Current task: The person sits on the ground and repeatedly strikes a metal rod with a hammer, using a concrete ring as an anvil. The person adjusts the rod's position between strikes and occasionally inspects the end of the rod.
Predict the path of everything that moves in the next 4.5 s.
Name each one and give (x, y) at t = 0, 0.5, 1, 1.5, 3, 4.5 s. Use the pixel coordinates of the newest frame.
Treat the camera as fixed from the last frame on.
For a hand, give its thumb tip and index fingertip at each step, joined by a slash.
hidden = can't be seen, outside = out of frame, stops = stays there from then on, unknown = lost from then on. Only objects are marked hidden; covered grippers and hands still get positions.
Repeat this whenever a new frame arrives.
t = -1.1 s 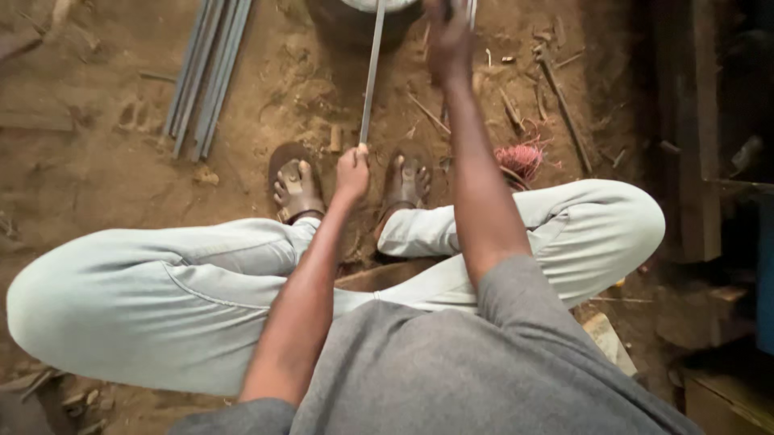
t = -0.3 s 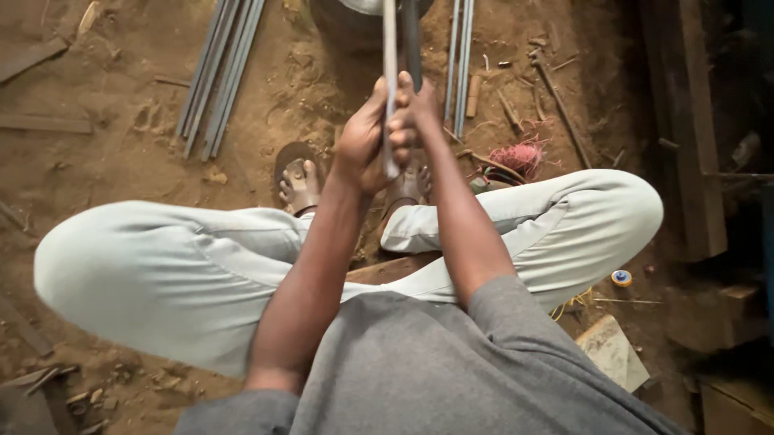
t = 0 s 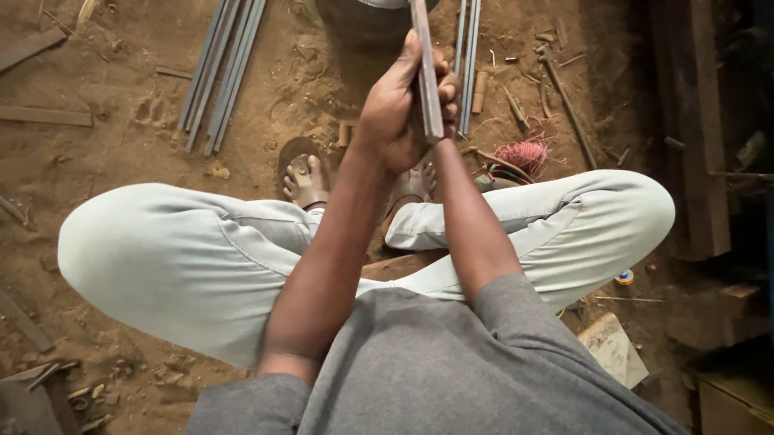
square metal rod: (426, 63) (437, 59) (435, 64) (444, 66) (439, 73) (397, 76)
left hand: (406, 35)/(438, 66) (413, 14)/(435, 43) (412, 12)/(434, 46) (422, 28)/(448, 53) (409, 27)/(444, 47) (385, 63)/(410, 66)
right hand: (418, 64)/(410, 80) (415, 68)/(406, 82) (414, 69)/(405, 82) (417, 75)/(408, 86) (420, 78)/(409, 85) (407, 74)/(399, 68)

